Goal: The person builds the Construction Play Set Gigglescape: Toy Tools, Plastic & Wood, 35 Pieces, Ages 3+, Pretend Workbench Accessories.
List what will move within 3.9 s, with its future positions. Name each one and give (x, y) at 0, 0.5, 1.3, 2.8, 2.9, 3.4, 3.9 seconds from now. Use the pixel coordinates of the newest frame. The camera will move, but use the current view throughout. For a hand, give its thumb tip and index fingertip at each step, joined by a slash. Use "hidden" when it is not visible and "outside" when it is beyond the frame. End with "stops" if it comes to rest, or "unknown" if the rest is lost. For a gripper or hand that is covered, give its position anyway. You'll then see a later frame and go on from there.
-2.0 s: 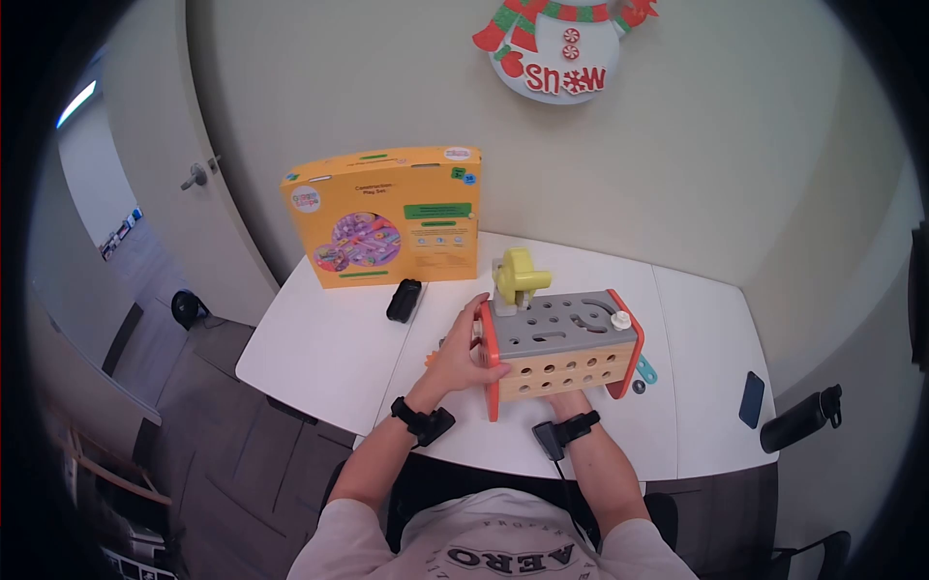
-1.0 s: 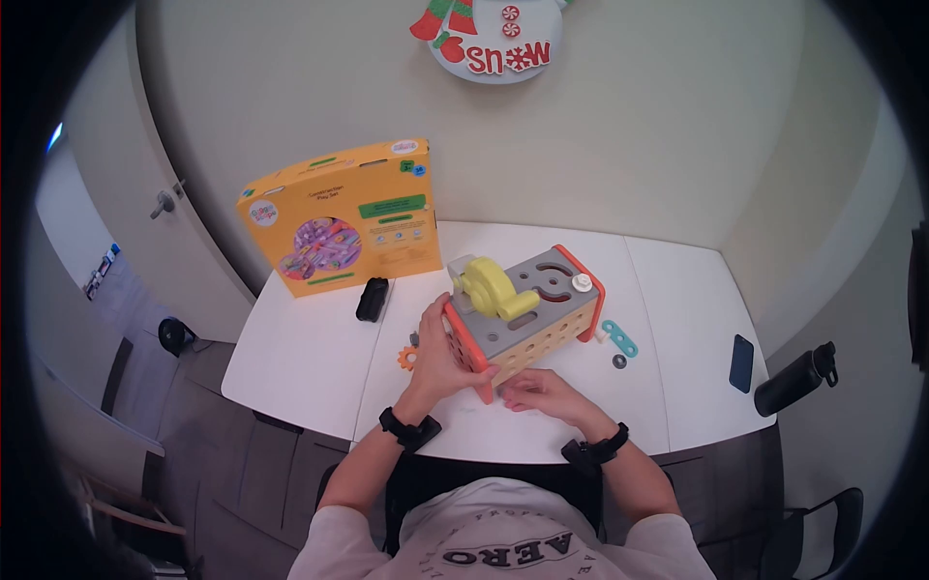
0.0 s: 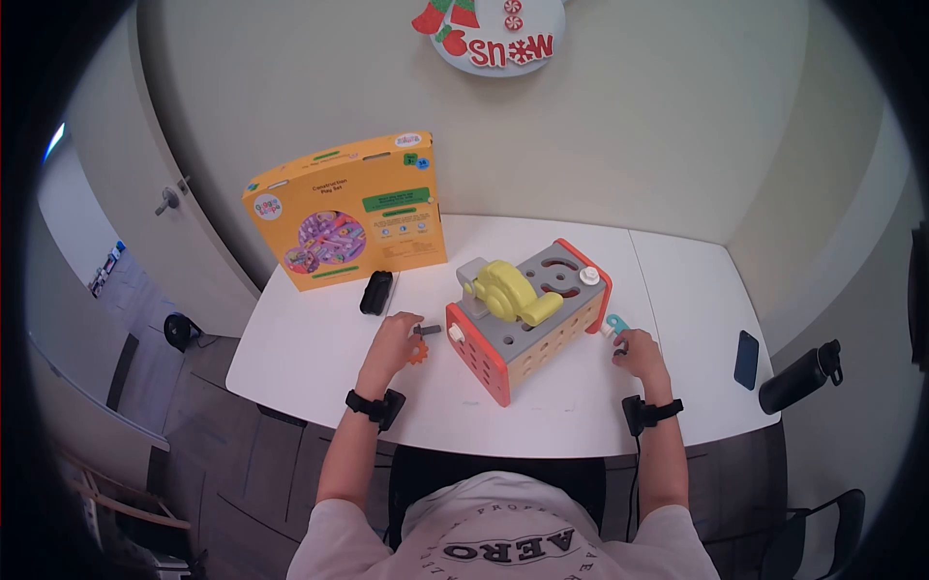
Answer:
orange toy gear: (418, 351) (422, 355) (429, 361) (518, 371) (524, 378) (538, 396) (560, 378)
white toy bolt: (605, 329) (605, 329) (603, 335) (533, 401) (533, 400) (534, 386) (556, 371)
left hand: (417, 339)/(420, 319) (424, 355)/(408, 327) (425, 376)/(431, 350) (504, 391)/(516, 361) (508, 394)/(521, 365) (522, 412)/(543, 384) (500, 382)/(494, 340)
right hand: (615, 361)/(618, 346) (610, 355)/(619, 336) (599, 347)/(605, 332) (548, 430)/(551, 416) (546, 425)/(550, 410) (541, 411)/(541, 381) (565, 390)/(565, 372)

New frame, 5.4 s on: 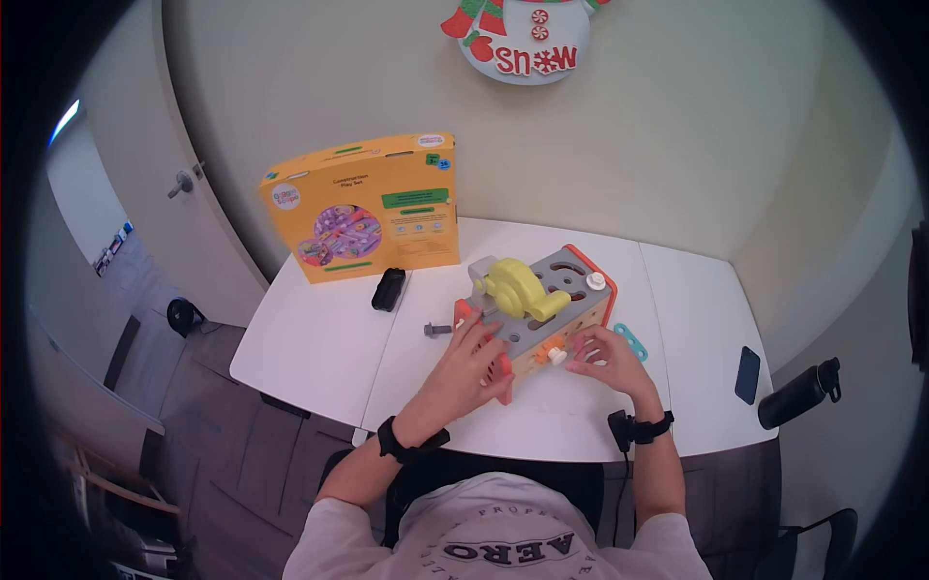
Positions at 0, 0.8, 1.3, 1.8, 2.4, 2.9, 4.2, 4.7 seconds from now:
toy workbench with yellow saw: (536, 316) (532, 320) (532, 320) (532, 317) (512, 309) (492, 317) (492, 316) (506, 313)
orange toy gear: (549, 349) (549, 349) (549, 349) (548, 349) (493, 340) (465, 341) hidden hidden
white toy bolt: (557, 355) (557, 355) (557, 355) (555, 355) (495, 348) (465, 347) hidden hidden
gray toy bolt: (437, 329) (436, 334) (434, 362) (520, 413) (490, 374) (516, 363) (512, 348) (530, 337)
gray toy nut: hidden (618, 364) (601, 359) (592, 353) (576, 377) (564, 396) (503, 377) hidden
left hand: (504, 378)/(503, 352) (426, 348)/(429, 333) (422, 378)/(421, 363) (498, 428)/(508, 412) (479, 395)/(480, 377) (508, 383)/(506, 366) (492, 371)/(513, 346) (494, 357)/(528, 337)
right hand: (569, 368)/(577, 348) (611, 377)/(613, 365) (602, 368)/(602, 344) (593, 359)/(601, 318) (575, 383)/(579, 348) (565, 402)/(563, 370) (510, 371)/(509, 360) (528, 359)/(533, 342)

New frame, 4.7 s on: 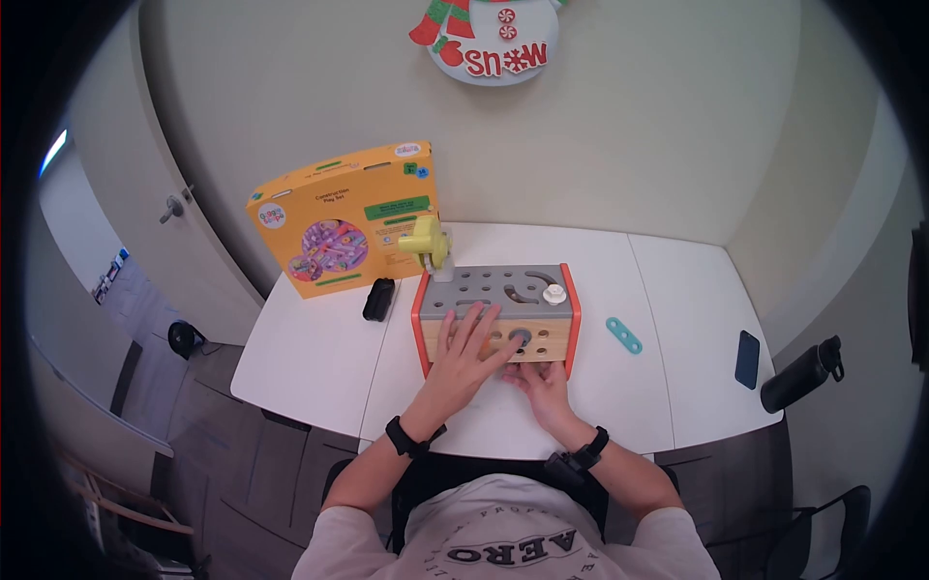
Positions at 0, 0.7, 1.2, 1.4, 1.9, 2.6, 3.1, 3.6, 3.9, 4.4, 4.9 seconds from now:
toy workbench with yellow saw: (495, 316) (507, 301) stops
gray toy bolt: (520, 338) (534, 304) (533, 291) (533, 292) (533, 295) stops
left hand: (485, 360)/(517, 338) (504, 342)/(538, 309) (503, 334)/(537, 295) unknown
right hand: (521, 360)/(525, 342) (525, 327)/(527, 309) (538, 296)/(534, 282) (539, 292)/(528, 280) (542, 287)/(528, 276) unknown

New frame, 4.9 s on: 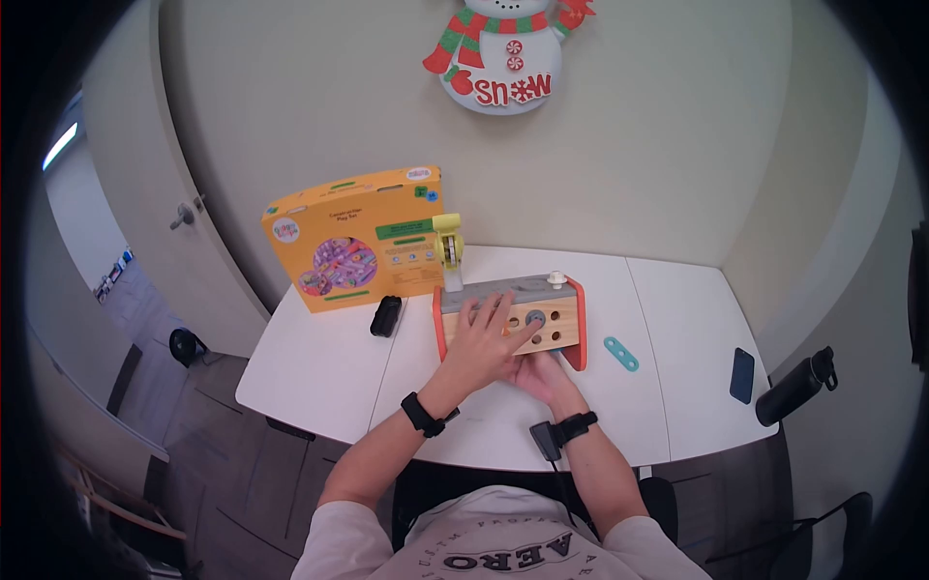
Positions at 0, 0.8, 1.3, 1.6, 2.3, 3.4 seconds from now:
toy workbench with yellow saw: (509, 316) (525, 331) (522, 331) (522, 330) (523, 325) (529, 325)
orange toy gear: hidden hidden (528, 364) (533, 362) hidden (550, 349)
white toy bolt: hidden hidden (534, 371) (539, 368) hidden (557, 352)
gray toy bolt: (536, 319) (561, 347) (561, 347) (563, 343) hidden (573, 326)
teal three-hole strip: (621, 354) (621, 354) (618, 350) (621, 359) (510, 341) (510, 331)
left hand: (511, 357)/(540, 321) (547, 367)/(568, 337) (490, 385)/(434, 307) (496, 383)/(446, 295) (497, 389)/(448, 311) (510, 382)/(454, 311)
right hand: (519, 339)/(504, 331) (606, 369)/(616, 360) (622, 366)/(627, 353) (628, 368)/(637, 365) (529, 357)/(523, 334) (563, 377)/(557, 360)

